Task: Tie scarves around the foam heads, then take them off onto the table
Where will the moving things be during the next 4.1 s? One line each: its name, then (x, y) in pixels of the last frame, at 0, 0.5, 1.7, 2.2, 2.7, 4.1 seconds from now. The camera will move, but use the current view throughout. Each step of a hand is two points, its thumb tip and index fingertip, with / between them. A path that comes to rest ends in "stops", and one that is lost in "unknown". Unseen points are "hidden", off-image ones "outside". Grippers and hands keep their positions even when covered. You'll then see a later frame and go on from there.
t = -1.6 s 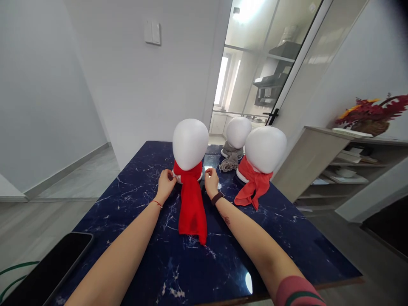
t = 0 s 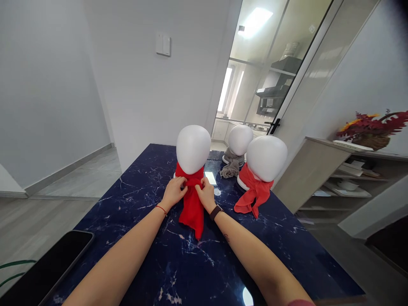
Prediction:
bright red scarf: (192, 197) (196, 191) (196, 189) (193, 189) (197, 187) (200, 185)
left hand: (186, 187)/(188, 185) (189, 189)/(193, 187) (191, 189)/(194, 188) (186, 186)/(194, 180) (185, 185)/(190, 184) (179, 183)/(182, 184)
right hand: (198, 185)/(200, 185) (205, 182)/(204, 180) (203, 183)/(199, 182) (201, 187)/(195, 180) (203, 183)/(202, 187) (213, 185)/(214, 180)

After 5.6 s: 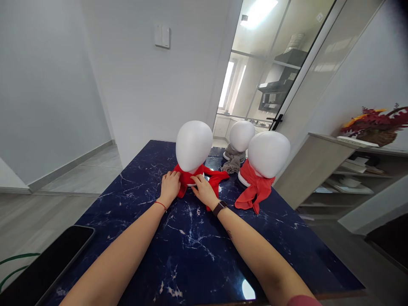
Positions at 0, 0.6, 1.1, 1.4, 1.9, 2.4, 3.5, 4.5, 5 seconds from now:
bright red scarf: (198, 177) (193, 179) (193, 179) (193, 183) (193, 186) (191, 189) (189, 191) (188, 192) (185, 194)
left hand: (178, 180)/(182, 175) (181, 183)/(182, 182) (195, 186)/(192, 189) (178, 179)/(177, 181) (179, 179)/(176, 178) (181, 182)/(181, 168) (181, 179)/(181, 179) (173, 181)/(173, 180) (172, 181)/(173, 179)
right hand: (194, 186)/(190, 177) (195, 186)/(196, 186) (199, 186)/(196, 185) (206, 184)/(206, 182) (208, 182)/(205, 179) (198, 182)/(198, 174) (194, 187)/(194, 184) (196, 181)/(198, 182) (183, 173)/(196, 165)

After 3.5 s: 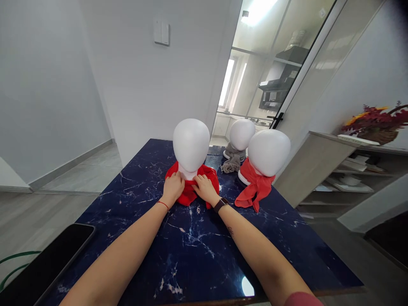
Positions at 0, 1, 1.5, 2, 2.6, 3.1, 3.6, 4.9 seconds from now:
white foam head: (191, 148) (191, 148) (187, 145) (199, 144) (221, 123) (234, 118) (194, 132) (159, 127)
bright red scarf: (189, 190) (188, 190) (185, 193) (188, 193) (187, 182) (195, 183) (189, 191) hidden
left hand: (181, 178)/(181, 178) (173, 179)/(173, 178) (172, 179)/(173, 177) (176, 179)/(175, 171) (174, 176)/(172, 164) (184, 180)/(186, 175) (181, 170)/(182, 167) unknown
right hand: (194, 185)/(194, 182) (196, 179)/(198, 181) (183, 172)/(196, 163) (188, 164)/(199, 161) (200, 142)/(206, 136) (207, 142)/(217, 140) (180, 159)/(188, 154) (155, 146)/(168, 140)

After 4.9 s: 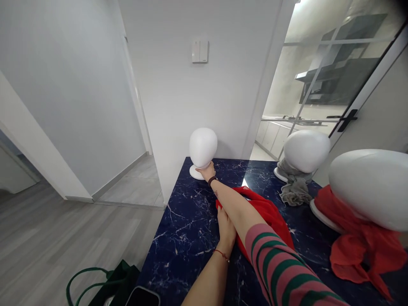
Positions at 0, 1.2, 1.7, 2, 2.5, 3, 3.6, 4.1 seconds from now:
bright red scarf: hidden (276, 232) (253, 217) (238, 184) (241, 180) stops
white foam head: (370, 191) (370, 191) (370, 191) (370, 191) (370, 191) (370, 191) (370, 191) (358, 182)
coral red scarf: (360, 242) (360, 242) (360, 242) (360, 242) (360, 242) (360, 242) (360, 242) (342, 230)
right hand: (197, 170)/(209, 161) (310, 215)/(298, 205) (245, 222)/(241, 209) (239, 184)/(241, 175) (243, 181)/(241, 181) (245, 187)/(242, 183) outside (380, 220)/(373, 222)

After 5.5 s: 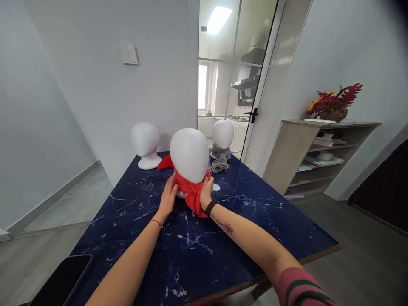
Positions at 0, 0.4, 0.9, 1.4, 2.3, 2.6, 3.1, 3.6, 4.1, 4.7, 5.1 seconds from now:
white foam head: (189, 158) (175, 159) stops
coral red scarf: (192, 193) (182, 194) (183, 194) (182, 196) (182, 194) (179, 195) (181, 199) (181, 201) (184, 201) (185, 193) (184, 191)
left hand: (175, 185)/(174, 173) (167, 184)/(166, 174) (169, 186)/(167, 175) (169, 186)/(166, 176) (166, 232)/(168, 223) (173, 209)/(175, 199) (174, 193)/(176, 193) (176, 200)/(180, 195) (173, 202)/(177, 196) (165, 196)/(168, 197) (154, 194)/(157, 193)
right hand: (206, 177)/(206, 180) (198, 178)/(196, 181) (194, 186)/(193, 181) (194, 186)/(194, 180) (196, 190)/(193, 188) (185, 195)/(182, 186) (188, 191)/(185, 185) (186, 198)/(180, 190) (189, 189)/(189, 193) (203, 175)/(207, 185) (215, 170)/(214, 179)

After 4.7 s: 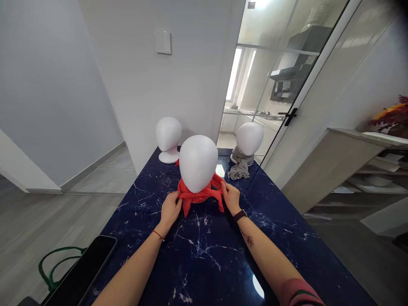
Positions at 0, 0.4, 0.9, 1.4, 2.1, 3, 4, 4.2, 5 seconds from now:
white foam head: (198, 166) (198, 166) (198, 166) (198, 166) (198, 166) (198, 166) (195, 166) (196, 165) (339, 134)
coral red scarf: (200, 196) (199, 193) (198, 199) (193, 195) (195, 197) (212, 221) (227, 198) (227, 199) (238, 206)
left hand: (181, 197)/(184, 198) (172, 193)/(174, 192) (181, 202)/(185, 194) (164, 195)/(164, 189) (186, 198)/(187, 188) unknown
right hand: (222, 183)/(223, 193) (235, 179)/(232, 187) (206, 199)/(209, 198) (233, 183)/(233, 185) (228, 171)/(228, 174) (286, 175)/(292, 173) (191, 188)/(202, 174) (193, 185)/(202, 173) (279, 155)/(284, 147)

